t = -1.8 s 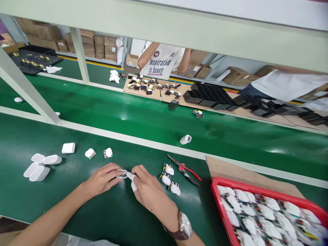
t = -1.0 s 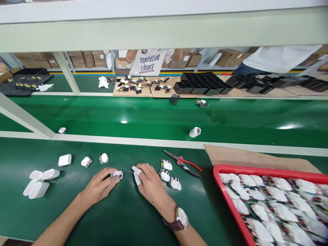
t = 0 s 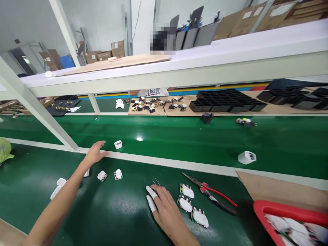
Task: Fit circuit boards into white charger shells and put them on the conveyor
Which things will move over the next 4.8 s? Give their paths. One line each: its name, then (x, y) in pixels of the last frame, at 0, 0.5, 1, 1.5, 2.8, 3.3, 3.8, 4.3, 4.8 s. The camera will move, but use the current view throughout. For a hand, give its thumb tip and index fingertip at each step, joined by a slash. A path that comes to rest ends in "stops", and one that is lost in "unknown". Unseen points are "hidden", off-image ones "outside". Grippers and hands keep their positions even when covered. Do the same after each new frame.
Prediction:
white charger shell: (87, 173) (100, 170) (119, 194) (119, 194) (119, 194) (124, 197) (121, 198) (122, 201) (123, 195)
metal tweezers: (157, 184) (166, 199) (166, 199) (166, 199) (166, 199) (166, 199) (166, 199) (166, 199) (157, 189)
white-topped circuit board: (118, 174) (119, 172) (134, 182) (135, 182) (135, 182) (130, 200) (127, 200) (129, 202) hidden
white-topped circuit board: (82, 144) (82, 144) (108, 147) (123, 171) (122, 174) stops
left hand: (109, 153)/(107, 144) (103, 174)/(104, 169) (112, 154)/(112, 147) (124, 171)/(127, 161) (118, 206)/(124, 177) (125, 202)/(127, 181) (125, 205)/(127, 181) (126, 208)/(130, 184) (125, 204)/(129, 204)
right hand: (153, 197)/(146, 189) (123, 181)/(118, 173) (140, 192)/(133, 180) (141, 191)/(133, 176) (140, 188)/(136, 177) (138, 208)/(131, 192) (137, 210)/(127, 190) (135, 211)/(129, 205) (154, 197)/(151, 184)

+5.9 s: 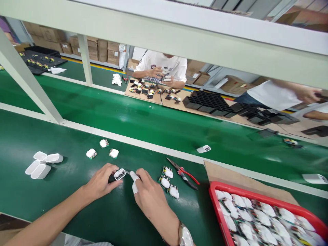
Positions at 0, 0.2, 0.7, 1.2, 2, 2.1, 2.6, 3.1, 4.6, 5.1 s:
white charger shell: (119, 174) (122, 173) (142, 173) (116, 124) stops
white charger shell: (54, 159) (54, 159) (54, 159) (54, 159) (54, 159) (58, 154) (118, 173) (119, 172) stops
metal tweezers: (129, 174) (136, 165) (133, 161) (136, 161) (143, 168) (143, 168) (143, 168) (143, 168) (143, 168) (129, 171)
white-topped circuit board: (114, 153) (114, 153) (114, 153) (114, 153) (125, 174) (127, 176) (128, 177) (126, 176) (121, 173) hidden
left hand: (119, 179)/(120, 171) (118, 179)/(122, 178) (118, 161)/(116, 162) (95, 120)/(93, 116) (69, 157)/(73, 147) (58, 155)/(63, 147) (118, 177)/(124, 164) (117, 178)/(122, 160) (117, 179)/(122, 166) (118, 176)/(120, 172)
right hand: (141, 184)/(134, 184) (146, 176)/(140, 175) (141, 173)/(135, 167) (138, 171)/(134, 165) (132, 179)/(124, 175) (136, 182)/(127, 177) (132, 182)/(130, 169) (132, 182)/(129, 173) (123, 181)/(122, 171) (139, 178)/(133, 174)

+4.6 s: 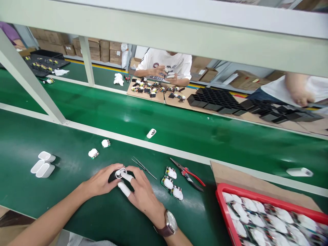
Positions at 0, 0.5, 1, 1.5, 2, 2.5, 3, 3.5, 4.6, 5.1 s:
white charger shell: (121, 173) (124, 172) (123, 171) (123, 171) (123, 171) (135, 173) (135, 133) (136, 128) stops
white charger shell: (47, 157) (47, 157) (47, 157) (47, 157) (47, 157) (47, 157) (47, 157) (47, 157) (110, 169) (116, 167)
metal tweezers: (145, 168) (130, 171) (131, 173) (131, 173) (133, 169) (139, 163) (139, 162) (146, 170) stops
white-topped circuit board: (106, 143) (106, 143) (106, 143) (106, 143) (106, 143) (106, 143) (106, 143) (106, 143) (124, 168) (126, 171)
left hand: (119, 179)/(124, 166) (119, 176)/(122, 172) (119, 176)/(120, 165) (119, 176)/(120, 166) (119, 177)/(121, 167) (123, 177)/(127, 177) (115, 132)/(112, 127) (71, 138)/(67, 128) (108, 172)/(113, 157) (115, 176)/(120, 157)
right hand: (125, 181)/(123, 172) (141, 178)/(134, 174) (137, 177)/(132, 178) (139, 176)/(134, 178) (144, 173)/(137, 171) (146, 172)/(142, 163) (146, 171)/(142, 164) (133, 167)/(128, 158) (124, 177)/(124, 167) (131, 178)/(123, 166)

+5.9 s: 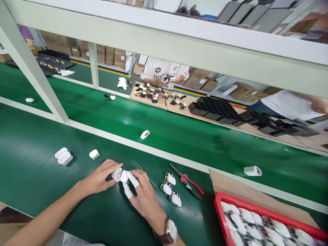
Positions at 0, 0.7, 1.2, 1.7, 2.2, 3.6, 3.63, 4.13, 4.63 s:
white charger shell: (117, 174) (116, 176) (121, 176) (122, 174) (127, 172) (165, 140) stops
white-topped circuit board: (94, 154) (94, 154) (94, 154) (94, 154) (94, 154) (94, 154) (95, 154) (133, 167) (136, 168)
white-topped circuit board: (30, 91) (30, 91) (30, 91) (30, 91) (30, 91) (99, 116) (100, 117) (116, 149) (124, 166)
white-topped circuit board: (30, 100) (30, 100) (30, 100) (30, 100) (30, 100) (30, 100) (30, 100) (30, 100) (108, 124)
left hand: (116, 178)/(123, 164) (116, 180)/(122, 169) (118, 181)/(124, 170) (115, 181)/(122, 175) (117, 181)/(122, 182) (101, 119)/(99, 114) (102, 119)/(101, 114) (105, 141)/(109, 135) (109, 132)/(108, 126)
right hand: (129, 183)/(126, 173) (129, 183)/(122, 179) (132, 186)/(124, 183) (124, 182)/(120, 174) (126, 181)/(121, 172) (101, 164)/(101, 154) (98, 162)/(99, 154) (138, 172)/(133, 166) (134, 175)/(137, 166)

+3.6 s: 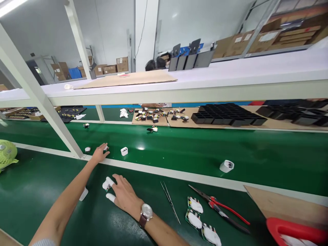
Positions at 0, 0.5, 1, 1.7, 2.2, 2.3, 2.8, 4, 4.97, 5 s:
white charger shell: (84, 194) (84, 194) (84, 194) (84, 194) (128, 210) (134, 214) (134, 216) (130, 213) (138, 205) (139, 204)
white-topped circuit board: (107, 184) (146, 195) (150, 197) (150, 203) (152, 210) (154, 213) (141, 218) (139, 217) hidden hidden
white-topped circuit board: (106, 148) (118, 175) (130, 190) stops
white-topped circuit board: (88, 149) (88, 149) (111, 152) (117, 178) stops
left hand: (111, 149)/(109, 144) (114, 170)/(117, 163) (116, 160)/(115, 155) (81, 186)/(79, 181) (128, 217)/(129, 212) (137, 227)/(138, 210) (135, 223)/(138, 202) (136, 228)/(139, 203) (135, 223)/(141, 225) (136, 221)/(141, 222)
right hand: (111, 194)/(111, 185) (152, 201)/(145, 194) (149, 206)/(151, 194) (152, 209)/(148, 196) (156, 215)/(151, 199) (158, 219)/(152, 203) (147, 228)/(141, 212) (144, 231)/(139, 222) (152, 212)/(146, 198) (152, 211)/(146, 198)

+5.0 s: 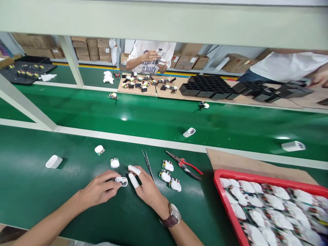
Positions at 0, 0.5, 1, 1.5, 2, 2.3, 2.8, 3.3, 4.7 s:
white charger shell: (121, 182) (117, 146) (89, 124) stops
white charger shell: (54, 162) (54, 162) (54, 162) (68, 164) (113, 169) (114, 173) (115, 174) (118, 176) (120, 174)
metal tweezers: (148, 164) (148, 164) (148, 164) (148, 164) (148, 164) (148, 164) (148, 164) (148, 164) (127, 172)
white-topped circuit board: (115, 163) (115, 163) (115, 163) (123, 169) (123, 172) (114, 178) (111, 177) (112, 179) hidden
left hand: (117, 185)/(122, 186) (104, 139)/(102, 139) (75, 131)/(72, 125) (70, 169)/(72, 158) (114, 180)/(115, 158) (114, 177)/(117, 160) (114, 178)/(118, 161) (115, 183)/(119, 163) (116, 178)/(117, 168)
right hand: (133, 175)/(127, 165) (134, 174)/(129, 167) (124, 171)/(121, 162) (129, 172)/(121, 165) (131, 172)/(126, 163) (127, 179)/(122, 171) (128, 182)/(119, 178) (118, 185)/(114, 176) (136, 178)/(133, 184)

